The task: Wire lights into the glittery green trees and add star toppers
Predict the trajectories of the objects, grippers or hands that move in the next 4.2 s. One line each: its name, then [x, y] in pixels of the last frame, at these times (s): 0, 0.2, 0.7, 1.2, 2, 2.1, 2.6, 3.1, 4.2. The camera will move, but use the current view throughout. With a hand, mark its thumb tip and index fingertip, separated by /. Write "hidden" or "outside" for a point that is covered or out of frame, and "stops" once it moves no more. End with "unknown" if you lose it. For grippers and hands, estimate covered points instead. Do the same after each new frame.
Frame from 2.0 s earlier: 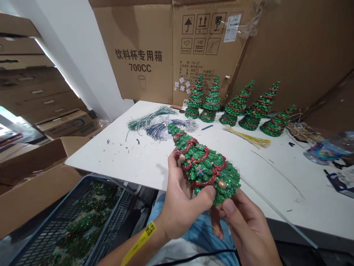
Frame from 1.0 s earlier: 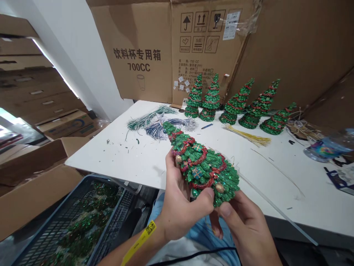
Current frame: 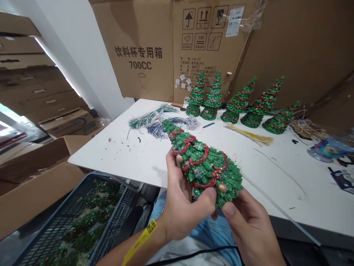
glittery green tree with red garland and star topper: [205, 164] [205, 164] [206, 164] [207, 164] [210, 168] stops
left hand: [221, 183]/[189, 151] [222, 185]/[190, 151] [220, 189]/[193, 151] [221, 187]/[194, 150] [223, 198]/[186, 153] [222, 197]/[186, 152] [223, 200]/[188, 151] [222, 200]/[187, 152] [225, 201]/[188, 155]
right hand: [219, 202]/[212, 181] [219, 203]/[213, 181] [219, 203]/[212, 182] [221, 203]/[212, 185] [224, 212]/[217, 185] [226, 215]/[217, 187] [230, 218]/[217, 189] [231, 218]/[215, 187] [229, 221]/[216, 193]

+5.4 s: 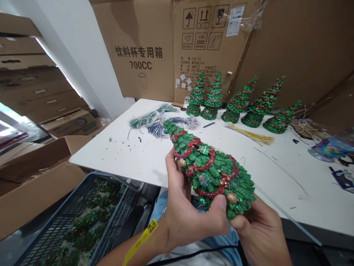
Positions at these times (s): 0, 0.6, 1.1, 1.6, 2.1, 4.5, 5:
glittery green tree with red garland and star topper: [210, 168] [210, 168] [209, 168] [205, 168] [200, 163] [211, 169] [212, 170]
left hand: [227, 199]/[188, 155] [228, 199]/[188, 150] [215, 200]/[192, 154] [215, 195]/[178, 143] [219, 183]/[179, 146] [225, 194]/[197, 151] [224, 194]/[197, 150]
right hand: [230, 221]/[224, 194] [231, 219]/[220, 195] [226, 218]/[220, 184] [226, 215]/[219, 179] [228, 194]/[223, 177] [228, 187]/[221, 173] [227, 186]/[221, 172]

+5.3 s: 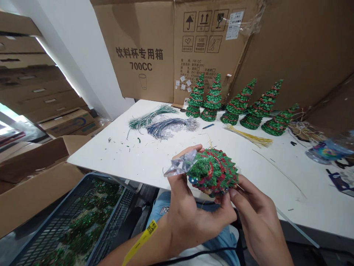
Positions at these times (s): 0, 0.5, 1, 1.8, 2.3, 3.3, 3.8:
right hand: [227, 189]/[221, 175] [226, 188]/[219, 173] [226, 187]/[218, 173] [224, 186]/[216, 173] [225, 186]/[216, 176] [225, 180]/[214, 177] [226, 180]/[215, 178]

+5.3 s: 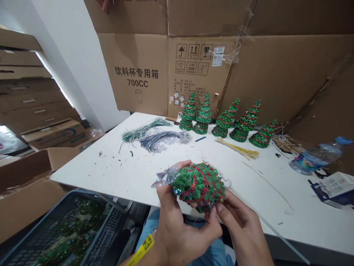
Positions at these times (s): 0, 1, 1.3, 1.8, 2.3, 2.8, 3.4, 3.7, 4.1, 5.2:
glittery green tree with red garland and star topper: [197, 186] [195, 184] [195, 185] [195, 185] [195, 184] [195, 184] [195, 184] [195, 184] [193, 182] [182, 173]
left hand: [207, 204]/[185, 170] [207, 205]/[183, 169] [206, 205]/[184, 171] [206, 204]/[183, 171] [205, 204]/[182, 170] [205, 204]/[181, 169] [206, 204]/[181, 169] [206, 203]/[183, 168] [205, 203]/[177, 168] [193, 185]/[165, 157]
right hand: [215, 198]/[208, 192] [214, 199]/[208, 194] [214, 199]/[207, 195] stops

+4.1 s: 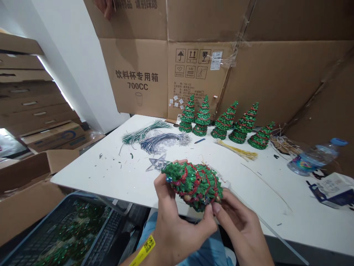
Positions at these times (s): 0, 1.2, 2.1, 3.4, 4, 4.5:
glittery green tree with red garland and star topper: [192, 183] [181, 174] [196, 184] [197, 188] stops
left hand: [204, 204]/[177, 170] [192, 186]/[165, 159] [205, 207]/[178, 165] [203, 195]/[184, 169] [204, 195]/[184, 169] [206, 198]/[184, 169]
right hand: [212, 200]/[206, 198] [251, 190]/[242, 206] [229, 201]/[220, 213] [213, 209]/[207, 210] [214, 208]/[205, 204] [210, 213]/[207, 207]

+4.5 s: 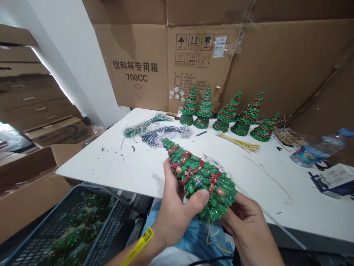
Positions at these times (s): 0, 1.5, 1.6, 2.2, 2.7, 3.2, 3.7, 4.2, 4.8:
glittery green tree with red garland and star topper: [201, 180] [200, 179] [200, 179] [194, 178] [192, 179] [193, 180] stops
left hand: [208, 187]/[186, 160] [216, 191]/[187, 162] [210, 185]/[186, 161] [204, 179]/[178, 162] [205, 182]/[175, 164] [207, 193]/[178, 170] [209, 194]/[178, 170] [210, 196]/[178, 170] [209, 194]/[177, 165]
right hand: [212, 202]/[208, 196] [208, 204]/[210, 205] [211, 201]/[209, 201] [220, 198]/[210, 198] [218, 198]/[211, 203] [219, 198]/[216, 202] [219, 201]/[210, 197] [217, 198]/[208, 193] [217, 199]/[212, 198]

